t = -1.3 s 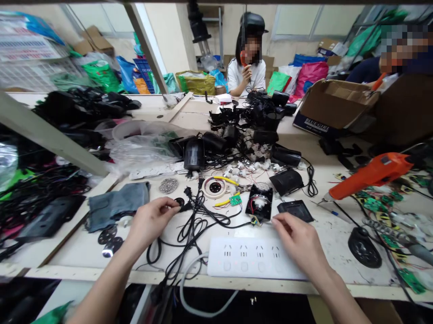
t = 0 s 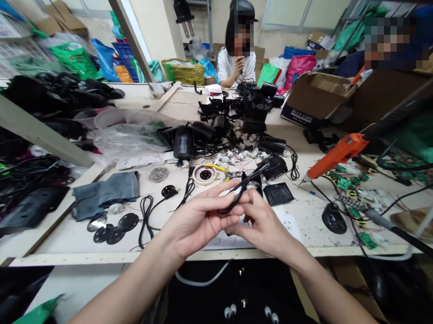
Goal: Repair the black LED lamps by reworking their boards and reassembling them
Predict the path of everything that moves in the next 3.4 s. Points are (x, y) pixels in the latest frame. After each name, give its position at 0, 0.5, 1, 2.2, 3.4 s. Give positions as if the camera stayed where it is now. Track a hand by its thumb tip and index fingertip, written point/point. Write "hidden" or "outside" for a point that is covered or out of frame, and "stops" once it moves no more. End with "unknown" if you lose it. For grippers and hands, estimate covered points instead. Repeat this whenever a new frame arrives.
bundled black power cord with plug: (240, 191) (285, 217) (271, 232) (265, 228) (263, 224)
left hand: (236, 202)/(240, 185) (270, 203)/(266, 199) (245, 212)/(248, 210) (243, 208)/(247, 206) (244, 203)/(246, 206)
right hand: (228, 222)/(225, 214) (293, 222)/(284, 223) (287, 228)/(276, 229) (287, 235)/(271, 227) (283, 230)/(273, 226)

